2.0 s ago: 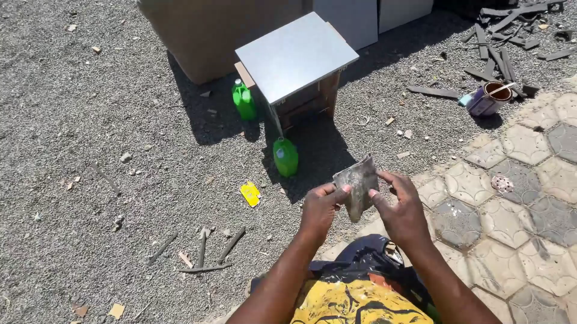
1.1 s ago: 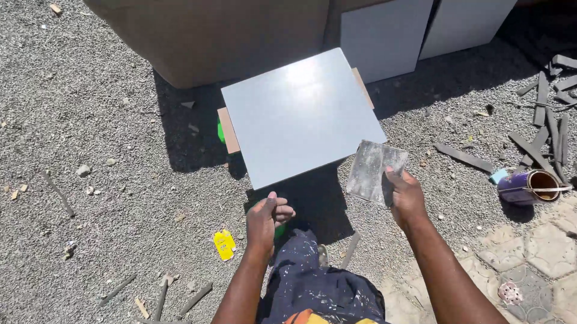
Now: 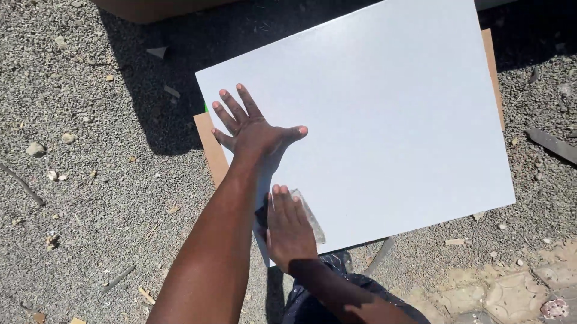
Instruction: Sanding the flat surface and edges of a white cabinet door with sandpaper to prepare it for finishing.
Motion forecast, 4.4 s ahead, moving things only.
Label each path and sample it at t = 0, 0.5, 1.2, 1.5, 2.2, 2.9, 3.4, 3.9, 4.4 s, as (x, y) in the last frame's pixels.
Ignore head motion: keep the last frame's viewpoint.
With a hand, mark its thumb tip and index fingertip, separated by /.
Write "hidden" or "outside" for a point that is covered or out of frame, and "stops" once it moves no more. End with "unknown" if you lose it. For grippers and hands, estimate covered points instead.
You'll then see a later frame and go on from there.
folded grey sandpaper: (303, 219) (302, 201) (432, 42) (255, 105) (289, 84) (437, 5) (362, 52) (295, 97) (264, 120)
left hand: (308, 133)/(235, 87) (309, 120)/(239, 79) (250, 125)/(218, 132) (245, 136)/(221, 134) (241, 140)/(219, 133) (242, 135)/(220, 135) (237, 134)/(216, 135) (239, 133)/(217, 132) (236, 139)/(215, 135)
right hand: (269, 228)/(270, 194) (274, 205)/(287, 174) (421, 30)/(450, 1) (230, 116)/(229, 81) (266, 91)/(274, 57) (415, 0)/outside (343, 50)/(366, 14) (275, 105)/(286, 71) (241, 134)/(247, 99)

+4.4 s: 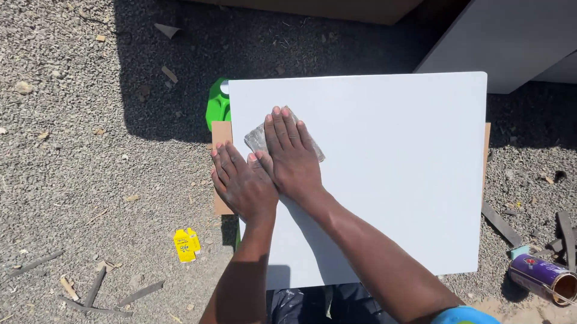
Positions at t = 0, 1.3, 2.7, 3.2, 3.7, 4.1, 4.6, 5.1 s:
folded grey sandpaper: (281, 144) (396, 99) (265, 231) (379, 235) (464, 243) (463, 258) (455, 266) (504, 309)
left hand: (250, 155)/(227, 144) (255, 153)/(233, 141) (234, 248)/(242, 237) (250, 290)/(244, 275) (331, 268)/(339, 260) (333, 267)/(350, 267) (349, 265)/(369, 269) (407, 231)/(402, 226)
right hand: (256, 152)/(269, 118) (381, 96)/(418, 86) (245, 243)/(256, 211) (357, 240)/(385, 218) (457, 243)/(489, 235) (451, 263)/(472, 241) (447, 271)/(493, 257) (519, 291)/(513, 297)

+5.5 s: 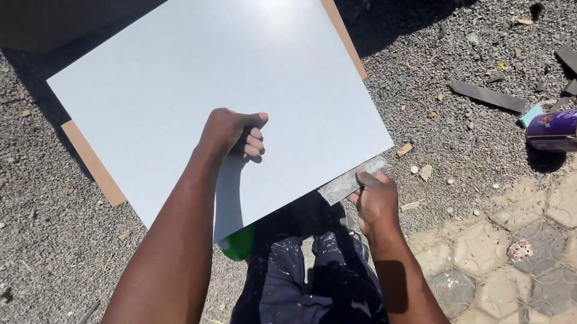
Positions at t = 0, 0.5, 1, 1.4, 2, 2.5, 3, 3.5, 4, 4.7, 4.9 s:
folded grey sandpaper: (350, 182) (409, 115) (295, 131) (349, 113) (315, 141) (329, 143) (346, 94) (290, 35) (303, 59) outside (145, 32)
left hand: (263, 127)/(260, 141) (258, 117)/(262, 124) (237, 93)/(254, 123) (188, 78)/(138, 63) (201, 108)/(134, 60) (204, 108)/(134, 59) (199, 99)/(134, 67) (193, 87)/(136, 65) (207, 102)/(146, 72) (213, 99)/(152, 69) (205, 91)/(145, 67)
right hand: (361, 175)/(364, 173) (409, 138)/(405, 121) (269, 149)/(281, 123) (332, 108)/(364, 88) (295, 151)/(325, 128) (310, 148)/(334, 124) (331, 85)/(368, 74) (269, 26)/outside (283, 63)/(306, 29) outside (123, 50)/(118, 29)

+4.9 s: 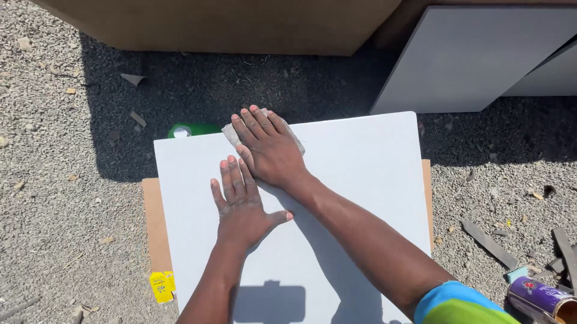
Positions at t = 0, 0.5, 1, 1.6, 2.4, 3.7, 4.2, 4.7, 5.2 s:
folded grey sandpaper: (260, 135) (242, 147) (336, 144) (271, 144) (194, 160) (153, 146) (193, 135) (323, 124) (396, 110)
left hand: (293, 214)/(245, 164) (255, 226)/(234, 201) (185, 223)/(154, 217) (177, 228)/(152, 219) (181, 226)/(158, 216) (180, 228)/(151, 219) (176, 228)/(150, 219) (181, 230)/(154, 221) (176, 230)/(151, 221)
right hand: (236, 148)/(236, 119) (198, 138)/(213, 131) (320, 150)/(348, 130) (250, 152)/(275, 125) (179, 183)/(188, 148) (165, 146)/(170, 152) (220, 145)/(215, 146) (339, 133)/(326, 126) (422, 129)/(404, 112)

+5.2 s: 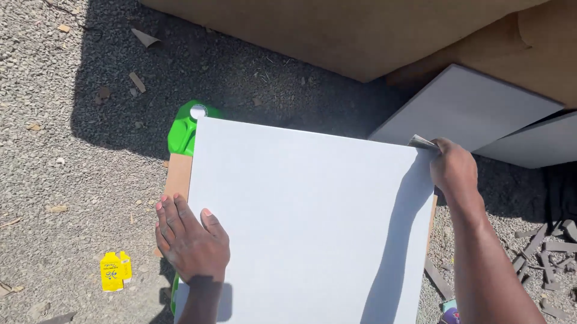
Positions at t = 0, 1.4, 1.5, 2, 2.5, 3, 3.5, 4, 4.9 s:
folded grey sandpaper: (426, 144) (237, 240) (194, 260) (271, 275) (358, 297) (416, 299) (413, 318) outside outside
left hand: (202, 211)/(176, 197) outside/(174, 307) outside/(178, 317) outside outside outside/(273, 310) outside outside (296, 301)/(260, 229)
right hand: (447, 166)/(430, 147) (212, 230)/(239, 199) (162, 268)/(172, 231) (252, 265)/(284, 239) (349, 287)/(381, 287) (409, 301)/(439, 295) outside/(415, 307) outside outside

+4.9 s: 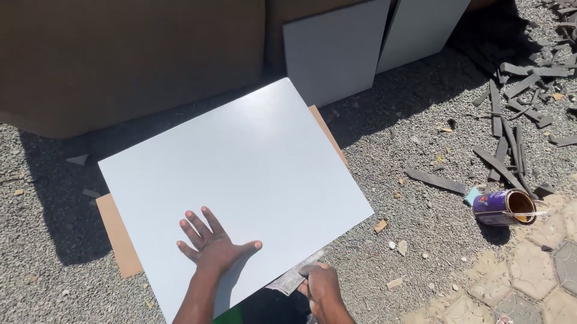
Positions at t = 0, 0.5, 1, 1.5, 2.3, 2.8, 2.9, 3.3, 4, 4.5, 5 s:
folded grey sandpaper: (296, 274) (308, 266) (258, 301) (293, 277) (253, 308) (297, 273) (313, 264) (353, 239) (318, 177) (305, 140) (298, 121)
left hand: (264, 246)/(201, 210) (263, 245)/(201, 209) (264, 245)/(202, 210) (262, 246)/(200, 210) (263, 244)/(203, 209) (261, 241)/(199, 207) (262, 243)/(201, 209) (263, 244)/(202, 209) (265, 243)/(205, 213) (227, 192)/(180, 195) (155, 178)/(121, 209)
right hand: (300, 272)/(303, 264) (312, 253)/(325, 255) (265, 287)/(286, 283) (297, 269)/(314, 269) (262, 293)/(279, 290) (300, 267)/(317, 267) (314, 257)/(334, 259) (355, 236)/(359, 236) (297, 202)/(311, 179) (305, 151)/(322, 127) (293, 119)/(315, 104)

